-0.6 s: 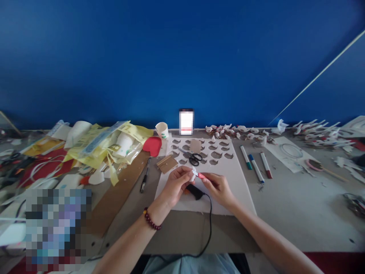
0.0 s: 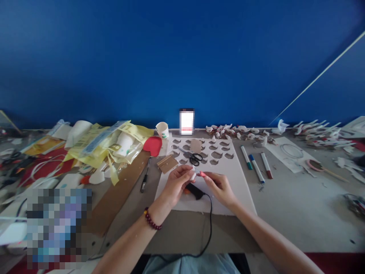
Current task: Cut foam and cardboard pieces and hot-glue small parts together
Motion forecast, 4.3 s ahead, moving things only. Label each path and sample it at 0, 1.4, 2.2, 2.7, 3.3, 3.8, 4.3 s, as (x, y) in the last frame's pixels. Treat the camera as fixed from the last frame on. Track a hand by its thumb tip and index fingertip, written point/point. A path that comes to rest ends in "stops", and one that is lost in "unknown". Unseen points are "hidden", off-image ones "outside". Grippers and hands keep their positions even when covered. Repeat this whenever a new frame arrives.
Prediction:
red utility knife: (205, 177) (205, 178) (205, 177) (205, 178) (209, 172) (207, 180) (211, 180)
left hand: (194, 172)/(191, 169) (196, 175)/(192, 174) (196, 173)/(192, 174) (196, 174)/(192, 175) (197, 173)/(193, 174) (200, 178)/(197, 177) (192, 169)/(195, 170)
right hand: (204, 176)/(197, 177) (203, 177)/(196, 177) (204, 176)/(197, 177) (204, 178)/(196, 178) (209, 168)/(204, 172) (199, 180)/(199, 179) (202, 175)/(206, 178)

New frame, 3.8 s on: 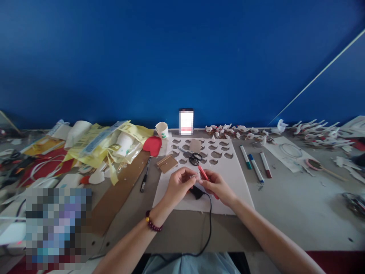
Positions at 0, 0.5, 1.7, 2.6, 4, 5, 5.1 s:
red utility knife: (206, 180) (211, 179) (212, 177) (214, 167) (203, 173) (214, 173) (214, 173)
small white foam piece: (197, 177) (199, 175) (199, 174) (196, 170) (190, 168) (199, 174) (199, 174)
left hand: (200, 177)/(196, 177) (191, 169)/(195, 169) (195, 174)/(197, 168) (194, 173)/(193, 166) (187, 168)/(185, 163) (196, 176)/(196, 173) (196, 176)/(196, 172)
right hand: (199, 180)/(198, 178) (201, 175)/(206, 178) (203, 174)/(206, 177) (211, 165)/(208, 162) (204, 173)/(197, 169) (203, 174)/(202, 177) (203, 174)/(203, 178)

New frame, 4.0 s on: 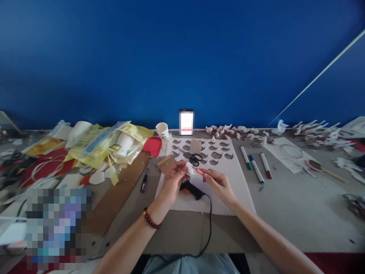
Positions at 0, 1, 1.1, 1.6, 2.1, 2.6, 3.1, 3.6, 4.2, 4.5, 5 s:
red utility knife: (203, 174) (214, 173) (214, 173) (223, 166) (231, 161) (221, 161) (214, 169) (208, 165) stops
small white foam piece: (190, 168) (199, 175) (199, 175) (195, 175) (187, 164) (180, 156) (168, 158) (169, 162) (167, 160) stops
black hot glue gun: (190, 187) (190, 187) (190, 187) (190, 187) (190, 187) (190, 187) (190, 187) (190, 187) (189, 176) (200, 180) (206, 159)
left hand: (187, 168)/(185, 164) (196, 177)/(196, 173) (196, 177)/(197, 173) (195, 175)/(195, 169) (187, 166)/(184, 160) (179, 158)/(176, 154) (169, 160)/(167, 156) (170, 165)/(168, 161) (167, 162)/(165, 159) stops
right hand: (204, 174)/(197, 170) (203, 174)/(202, 178) (203, 175)/(203, 178) (217, 165)/(217, 171) (228, 155)/(223, 153) (215, 162)/(213, 166) (214, 170)/(208, 157) (205, 173)/(202, 168) (199, 185)/(201, 181) (206, 188)/(212, 183) (211, 169)/(211, 165)

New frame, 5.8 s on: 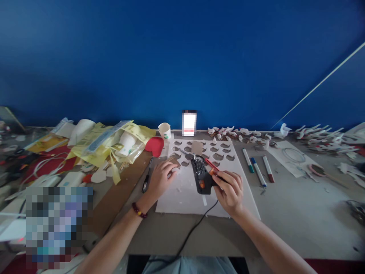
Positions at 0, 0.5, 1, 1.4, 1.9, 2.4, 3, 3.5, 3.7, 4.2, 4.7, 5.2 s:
black hot glue gun: (202, 177) (195, 178) (192, 178) (193, 177) (196, 175) (197, 176) (192, 183) stops
left hand: (175, 171)/(178, 168) (187, 176)/(188, 176) (185, 174)/(184, 177) (184, 174)/(184, 176) (184, 181)/(182, 191) (191, 190)/(194, 190) (185, 180)/(187, 185) (185, 179)/(183, 187) (184, 179)/(184, 185) (183, 182)/(182, 190) (183, 189)/(176, 192) (188, 191)/(187, 194)
right hand: (216, 181)/(211, 179) (209, 181)/(202, 177) (205, 184)/(196, 180) (207, 183)/(200, 177) (208, 181)/(205, 176) (208, 182)/(206, 176) (206, 187)/(200, 183) (208, 186)/(203, 181) (208, 185)/(204, 180) (208, 186)/(203, 181) stops

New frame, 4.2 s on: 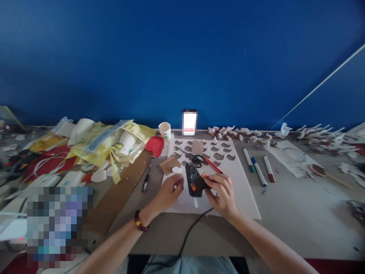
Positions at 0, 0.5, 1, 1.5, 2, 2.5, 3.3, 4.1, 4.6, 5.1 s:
left hand: (184, 181)/(182, 190) (183, 188)/(177, 192) (188, 191)/(187, 194) (186, 182)/(190, 177) (187, 185)/(189, 180) (187, 185)/(188, 178) (192, 189)/(189, 185) (195, 192)/(191, 187) stops
right hand: (208, 186)/(203, 180) (208, 184)/(203, 184) (208, 184)/(202, 183) (206, 186)/(199, 181) (205, 191)/(202, 180) (202, 186)/(204, 172) (206, 189)/(202, 178) (209, 185)/(207, 183) (225, 167)/(222, 166) (238, 157)/(242, 154)

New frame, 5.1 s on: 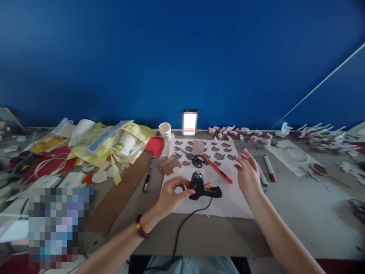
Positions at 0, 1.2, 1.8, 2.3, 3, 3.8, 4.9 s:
right hand: (238, 157)/(242, 154) (207, 187)/(202, 177) (230, 167)/(230, 166) (249, 152)/(251, 155) (243, 152)/(243, 155) (209, 187)/(203, 181) (250, 154)/(250, 158)

